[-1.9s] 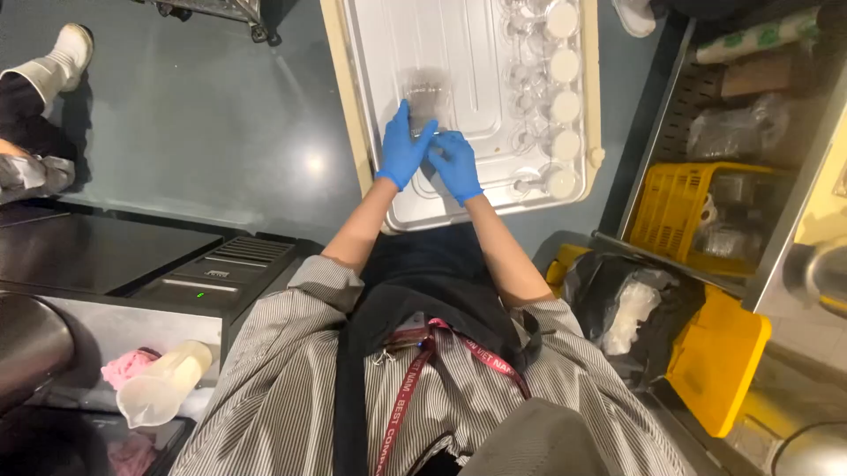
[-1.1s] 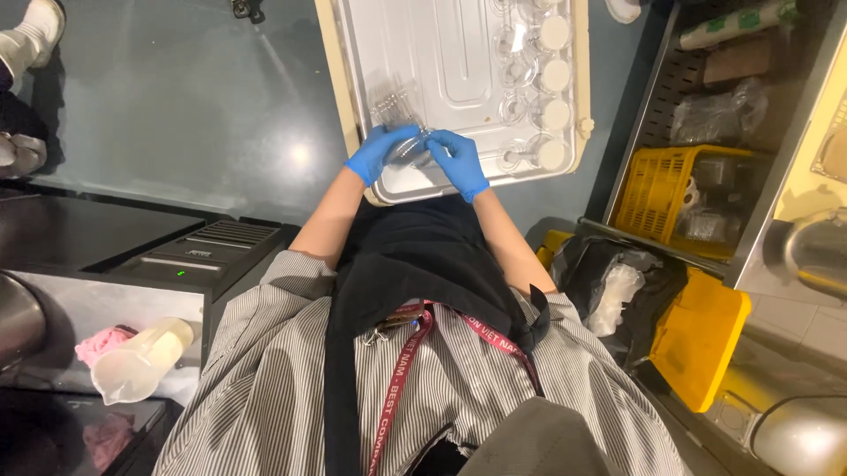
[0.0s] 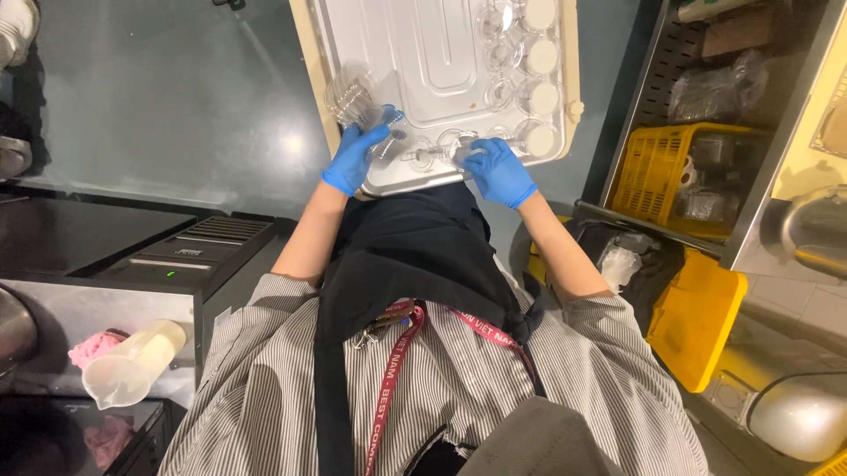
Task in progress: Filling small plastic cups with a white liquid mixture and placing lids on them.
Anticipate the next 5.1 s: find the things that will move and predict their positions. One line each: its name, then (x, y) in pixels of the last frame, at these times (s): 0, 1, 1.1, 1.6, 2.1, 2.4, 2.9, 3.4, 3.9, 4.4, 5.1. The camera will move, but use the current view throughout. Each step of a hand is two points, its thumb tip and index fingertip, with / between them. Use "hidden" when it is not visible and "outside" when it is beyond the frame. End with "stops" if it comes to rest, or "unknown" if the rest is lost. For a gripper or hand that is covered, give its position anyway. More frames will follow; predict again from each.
stack of clear plastic cups: (361, 110) (354, 113) (354, 112) (365, 111) (375, 81) (383, 77) (374, 74) (354, 76) (353, 67) (323, 91) (331, 53)
small clear plastic cup: hidden hidden hidden hidden hidden (443, 40) (442, 64) stops
left hand: (384, 129)/(386, 107) (386, 124)/(378, 109) (385, 124)/(380, 109) (381, 109)/(390, 101) (388, 75)/(404, 72) (397, 73)/(400, 72) (400, 78)/(403, 70) (376, 68)/(380, 62) (380, 63)/(385, 62) (338, 82)/(340, 68) (357, 54)/(351, 46)
right hand: (477, 176)/(464, 163) (462, 127)/(448, 119) (460, 129)/(446, 118) (414, 142)/(407, 135) (417, 105)/(413, 105) (451, 60)/(444, 53) (417, 103)/(412, 91) (451, 24)/(449, 19) (395, 97)/(390, 87) outside (390, 37)/(383, 38)

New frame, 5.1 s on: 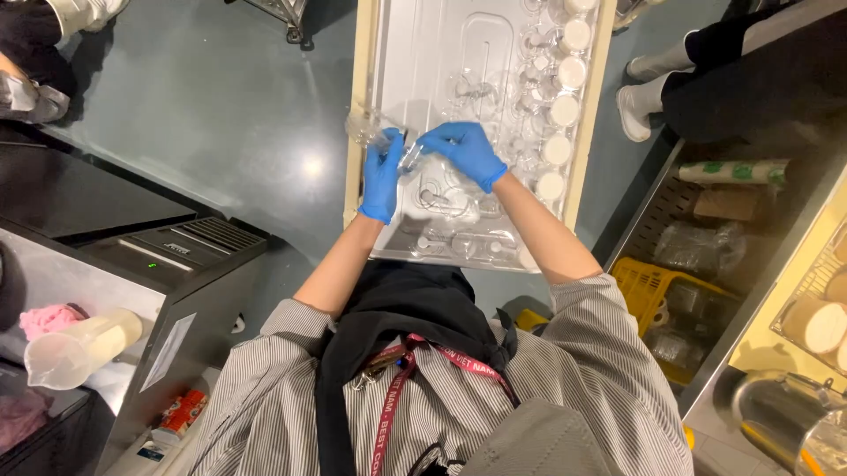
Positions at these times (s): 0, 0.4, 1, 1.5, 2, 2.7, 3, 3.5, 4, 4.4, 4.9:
stack of clear plastic cups: (377, 136) (348, 150) (361, 139) (322, 163) (370, 124) (358, 164) (362, 184) (381, 148) hidden hidden hidden
translucent plastic measuring jug: (79, 349) (79, 349) (79, 349) (79, 349) (79, 349) (79, 349) (79, 349) (79, 349) (79, 349) (79, 349) (140, 315)
small clear plastic cup: hidden hidden (414, 76) outside outside outside outside outside hidden hidden hidden
left hand: (399, 143)/(396, 133) (363, 147)/(365, 142) (378, 134)/(377, 125) (337, 150)/(343, 145) (389, 135)/(386, 131) (366, 149)/(369, 146) (362, 173)/(365, 166) (394, 155)/(365, 128) (281, 233)/(264, 218) (189, 375)/(187, 370) (206, 370)/(206, 365)
right hand: (430, 140)/(424, 139) (491, 56)/(490, 49) (435, 81)/(428, 82) (483, 8)/outside (410, 140)/(403, 140) outside outside outside (358, 185)/(347, 172) (62, 365)/(45, 355) (141, 323)/(140, 317)

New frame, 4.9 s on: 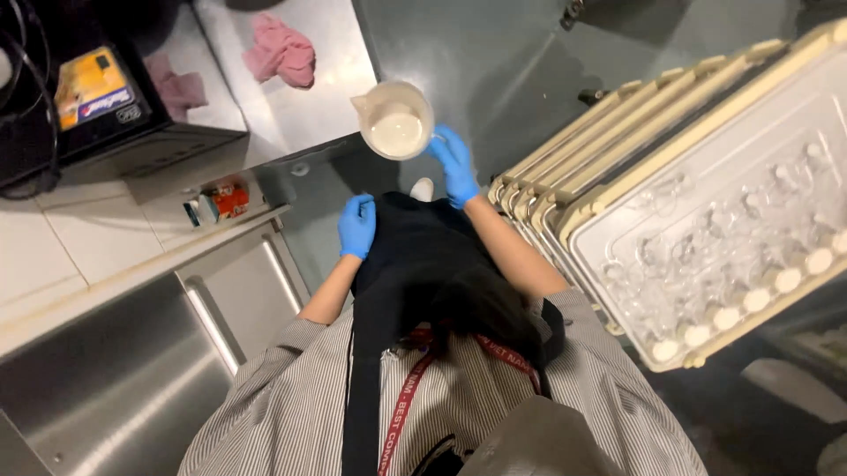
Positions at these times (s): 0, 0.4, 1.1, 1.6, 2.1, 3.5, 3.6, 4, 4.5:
translucent plastic measuring jug: (396, 122) (596, 194) (713, 307) (708, 364) (662, 366) (667, 364) stops
pink cloth: (279, 53) (278, 49) (301, 39) (326, 59) stops
left hand: (374, 206)/(373, 202) (310, 54)/(286, 26) (303, 28)/(314, 25) (620, 234)/(638, 217) (624, 295)/(659, 277) (634, 302)/(666, 284) stops
right hand: (434, 139)/(426, 131) (629, 239)/(618, 233) (732, 371)/(737, 346) (728, 411)/(701, 414) (688, 398)/(670, 401) (699, 381)/(688, 389) stops

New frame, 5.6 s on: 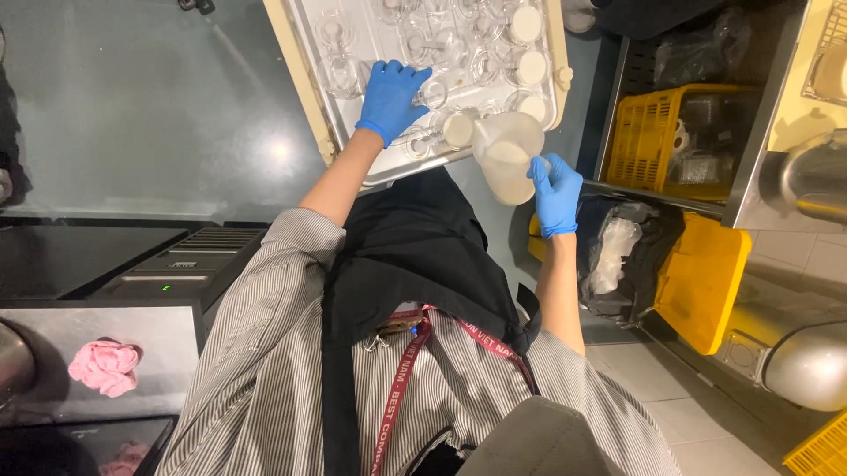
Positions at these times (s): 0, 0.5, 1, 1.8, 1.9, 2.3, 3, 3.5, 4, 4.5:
translucent plastic measuring jug: (508, 155) (494, 127) (493, 117) (493, 117) (493, 117) (493, 115) (505, 108) (525, 69) (517, 60) (513, 58)
left hand: (425, 109)/(429, 70) (425, 108)/(427, 68) (425, 110)/(426, 72) (430, 114)/(425, 70) (430, 114)/(425, 72) (428, 104)/(417, 52) (428, 60)/(432, 26) (436, 58)/(437, 15) (435, 64)/(437, 25) (434, 65)/(435, 26)
right hand: (533, 161)/(532, 169) (511, 122)/(518, 133) (503, 110)/(522, 121) (503, 110)/(519, 118) (503, 109)/(518, 117) (504, 108)/(521, 116) (532, 107)/(529, 118) (549, 62)/(549, 65) (527, 46)/(536, 56) (522, 42)/(534, 54)

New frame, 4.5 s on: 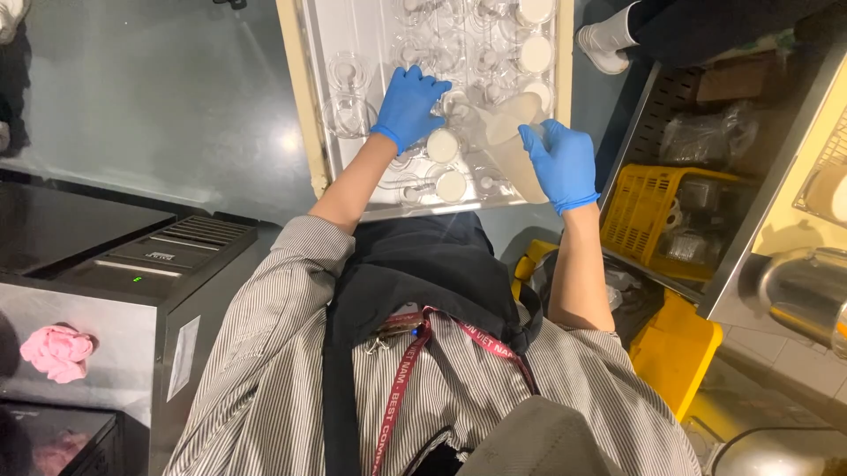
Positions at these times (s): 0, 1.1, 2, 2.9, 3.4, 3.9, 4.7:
translucent plastic measuring jug: (512, 141) (511, 137) (516, 138) (505, 80) (506, 76) stops
left hand: (440, 122)/(447, 87) (432, 77)/(435, 39) (437, 79)/(441, 36) (437, 81)/(442, 40) (437, 82)/(439, 42) (412, 65)/(404, 26) (306, 123)/(279, 106)
right hand: (522, 130)/(533, 141) (517, 126)/(535, 139) (543, 137)/(542, 145) (511, 63)/(537, 76) (508, 58)/(536, 71) (510, 53)/(537, 65) (508, 51)/(538, 67)

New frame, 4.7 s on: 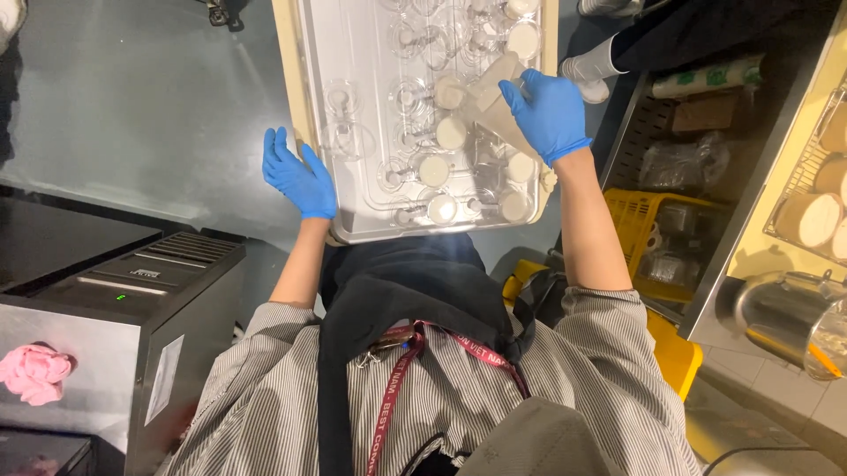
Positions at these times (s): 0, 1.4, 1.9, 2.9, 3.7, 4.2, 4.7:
translucent plastic measuring jug: (500, 102) (518, 60) (516, 43) (506, 21) (500, 16) outside outside
left hand: (306, 145)/(280, 129) (414, 67)/(415, 13) (412, 68)/(415, 13) (415, 71)/(415, 18) stops
right hand: (502, 84)/(530, 99) (545, 34)/(552, 56) (526, 15)/(544, 28) (475, 33)/(497, 30) (491, 23)/(516, 22) (464, 52)/(483, 41) (463, 64)/(481, 55)

